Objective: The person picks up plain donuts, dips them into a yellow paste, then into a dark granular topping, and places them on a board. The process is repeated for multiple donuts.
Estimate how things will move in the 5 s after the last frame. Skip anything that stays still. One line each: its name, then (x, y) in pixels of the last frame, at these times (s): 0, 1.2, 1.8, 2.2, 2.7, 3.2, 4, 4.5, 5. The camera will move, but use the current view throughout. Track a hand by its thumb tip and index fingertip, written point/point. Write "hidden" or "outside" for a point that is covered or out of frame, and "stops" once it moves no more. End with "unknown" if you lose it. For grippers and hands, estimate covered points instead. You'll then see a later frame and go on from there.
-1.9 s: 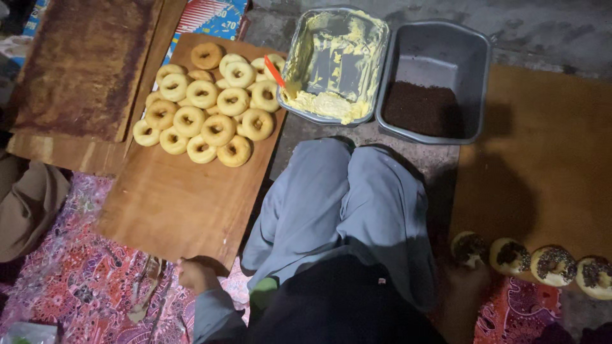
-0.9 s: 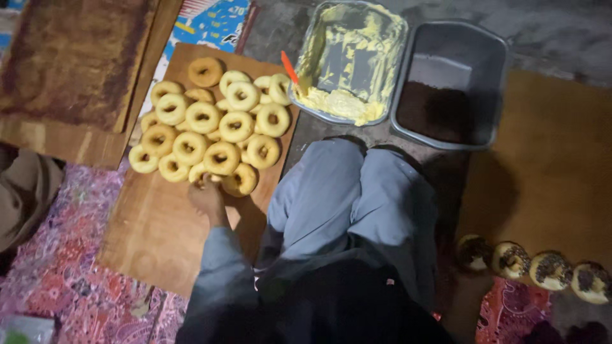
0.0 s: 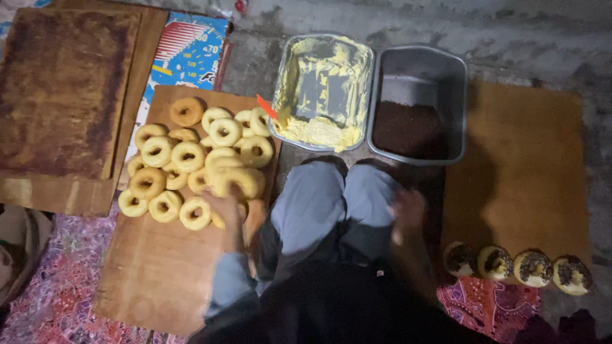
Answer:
golden ring donut: (241, 183) (361, 87) (363, 99) (364, 107) (377, 158) (354, 179) (339, 189) (340, 184) (322, 128)
golden ring donut: (223, 170) (304, 136) (298, 153) (304, 163) (337, 175) (346, 208) (345, 205) (345, 205) (281, 185)
left hand: (233, 184)/(210, 182) (315, 164)/(303, 160) (288, 173)/(307, 166) (290, 170)/(310, 162) (305, 167)/(327, 156) (309, 179)/(331, 165) (303, 178)/(328, 168) (320, 200)/(315, 176) (255, 191)/(277, 176)
right hand: (401, 208)/(417, 193) (359, 100)/(360, 86) (351, 103)/(351, 101) (362, 95)/(354, 100) (396, 164)/(382, 146) (348, 200)/(349, 176) (351, 206)/(346, 182) (337, 192)/(338, 173) (316, 141)/(314, 128)

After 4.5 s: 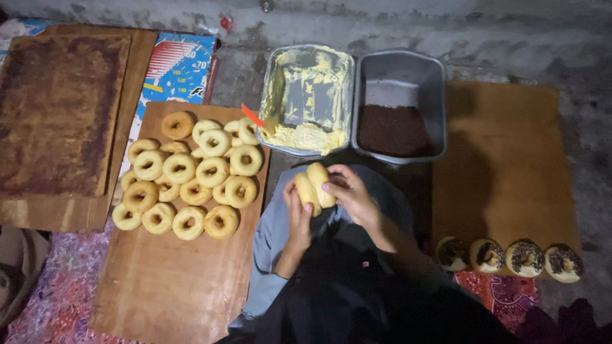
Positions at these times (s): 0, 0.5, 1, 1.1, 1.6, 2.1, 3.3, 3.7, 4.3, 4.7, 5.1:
golden ring donut: (321, 184) (308, 135) (302, 166) (301, 167) (325, 178) (343, 159) (454, 189) (460, 236) (454, 252) stops
golden ring donut: (306, 194) (274, 197) (276, 193) (282, 192) (309, 181) (313, 188) (311, 207) (308, 205) (342, 225) (395, 139) (384, 148)
left hand: (303, 202)/(299, 179) (243, 198)/(264, 182) (248, 189)/(267, 177) (252, 185)/(274, 175) (303, 192)/(306, 177) (286, 181)/(308, 171) (293, 198)/(312, 193) (292, 196)/(312, 192) (334, 204)/(349, 205) (303, 189)/(318, 187) (298, 188)/(314, 184)
right hand: (320, 193)/(321, 175) (300, 147)/(298, 135) (296, 186)/(291, 168) (298, 188)/(294, 170) (331, 171)/(320, 164) (329, 182)/(337, 155) (472, 199)/(469, 188) (473, 248)/(484, 238) (431, 225)/(421, 215) (396, 141)/(398, 133) (383, 153)/(381, 141)

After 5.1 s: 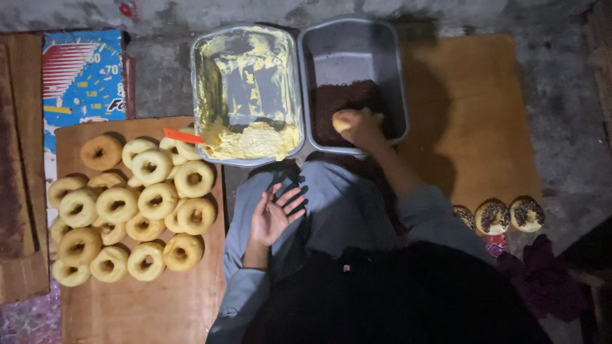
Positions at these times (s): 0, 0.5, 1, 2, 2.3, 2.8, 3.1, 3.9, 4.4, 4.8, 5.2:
golden ring donut: (346, 121) (435, 164) (427, 189) stops
golden ring donut: (183, 252) (183, 252) (183, 252) (183, 252) (183, 252) (183, 252) (183, 252) (134, 253) (222, 238) (253, 214) (267, 156)
golden ring donut: (146, 261) (146, 261) (146, 261) (146, 261) (146, 261) (146, 261) (146, 261) (134, 263) (209, 241) (240, 222) (228, 220)
left hand: (262, 193)/(279, 184) (264, 193)/(282, 185) (266, 197)/(283, 188) (266, 199)/(284, 189) (264, 199)/(283, 189) (263, 201)/(280, 190) (222, 216)/(226, 211) (138, 253)/(127, 274) (219, 245)/(209, 236) (228, 219)/(228, 216) (201, 223)/(220, 205)
right hand: (346, 131)/(343, 118) (443, 178)/(445, 164) (447, 188)/(449, 185) (416, 223)/(454, 201) (419, 209)/(453, 185) (410, 206)/(447, 186) (325, 231)/(330, 209) (305, 236)/(301, 223) (277, 224)/(276, 201) (269, 223)/(263, 202) (278, 172)/(265, 172)

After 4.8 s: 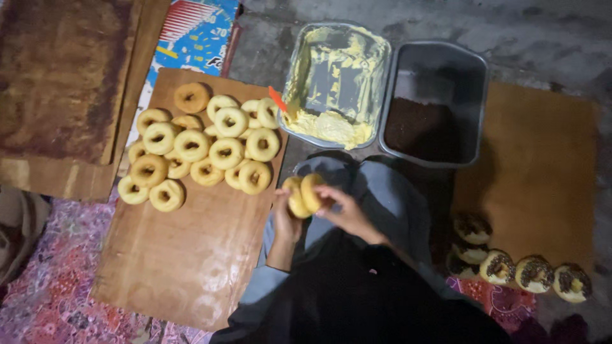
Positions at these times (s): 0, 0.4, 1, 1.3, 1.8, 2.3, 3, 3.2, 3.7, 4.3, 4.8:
golden ring donut: (313, 193) (339, 147) (324, 111) (331, 106) (317, 157) (313, 162) (324, 172) (355, 159) (366, 189) (386, 176) (386, 182)
golden ring donut: (296, 198) (284, 195) (306, 190) (305, 187) (309, 174) (301, 177) (312, 183) (331, 181) (342, 183) (338, 185) (335, 190)
left hand: (287, 191)/(287, 189) (262, 189)/(281, 179) (282, 184)/(298, 176) (281, 184)/(298, 173) (290, 163)/(308, 153) (284, 172)/(301, 159) (297, 176)/(313, 164) (312, 183)/(328, 170) (330, 183)/(350, 173) (315, 184)/(335, 172) (309, 186)/(336, 176)
right hand: (324, 206)/(324, 185) (342, 164)/(331, 160) (327, 124)/(323, 111) (340, 110)/(333, 101) (327, 171)/(324, 157) (319, 171)/(317, 155) (322, 188)/(322, 171) (347, 172)/(352, 152) (371, 209)/(372, 192) (369, 194)/(376, 169) (364, 198)/(375, 177)

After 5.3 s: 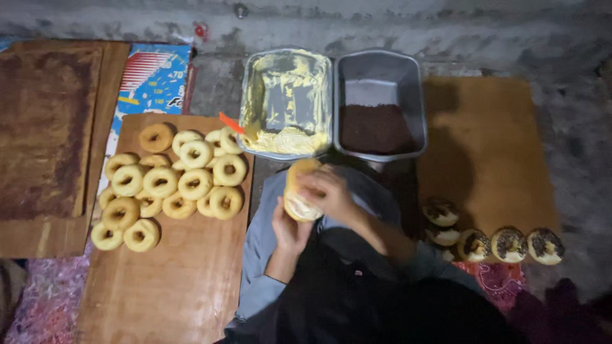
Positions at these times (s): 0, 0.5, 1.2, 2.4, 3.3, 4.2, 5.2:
golden ring donut: (303, 179) (315, 181) (377, 147) (438, 201) stops
golden ring donut: (302, 204) (297, 195) (291, 208) (345, 228) (383, 152) (438, 183) (436, 178)
left hand: (278, 198)/(297, 186) (277, 187)/(294, 176) (271, 199)/(287, 190) (337, 201)/(353, 205) (301, 193)/(315, 192) (308, 197)/(319, 192) (306, 195)/(322, 193)
right hand: (305, 194)/(306, 178) (330, 196)/(321, 176) (389, 139)/(384, 133) (377, 202)/(362, 198) (401, 136)/(394, 135) (463, 180)/(466, 177) (430, 181)/(466, 168)

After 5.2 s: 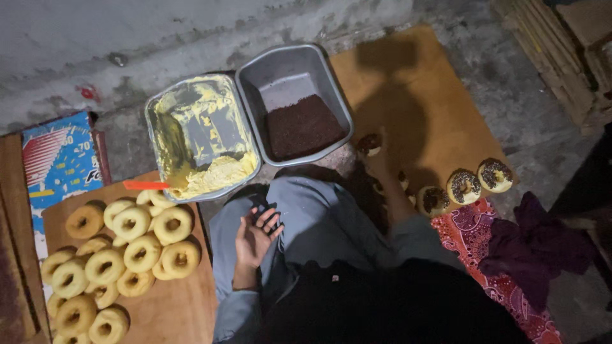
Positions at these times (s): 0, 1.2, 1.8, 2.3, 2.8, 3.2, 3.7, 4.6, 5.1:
golden ring donut: (180, 259) (180, 259) (167, 264) (129, 249) (230, 235) (210, 213) (183, 216) (193, 215) (215, 203)
pale ring donut: (142, 254) (142, 254) (142, 254) (195, 234) (250, 213) (212, 222) (209, 224) (219, 227) (239, 221)
left hand: (241, 219)/(256, 210) (182, 242)/(192, 238) (169, 262)/(155, 270) (121, 257)/(101, 277) (214, 240)/(196, 236) (169, 228)/(183, 215) (168, 229)/(182, 212) (176, 241)/(190, 220) (198, 234)/(215, 217)
right hand: (357, 153)/(383, 129) (287, 229)/(286, 198) (277, 232)/(273, 203) (275, 230)/(273, 200) (243, 221)/(237, 206) (214, 225)/(202, 209) (194, 219)/(173, 214) (203, 227)/(185, 221) (217, 225)/(203, 211)

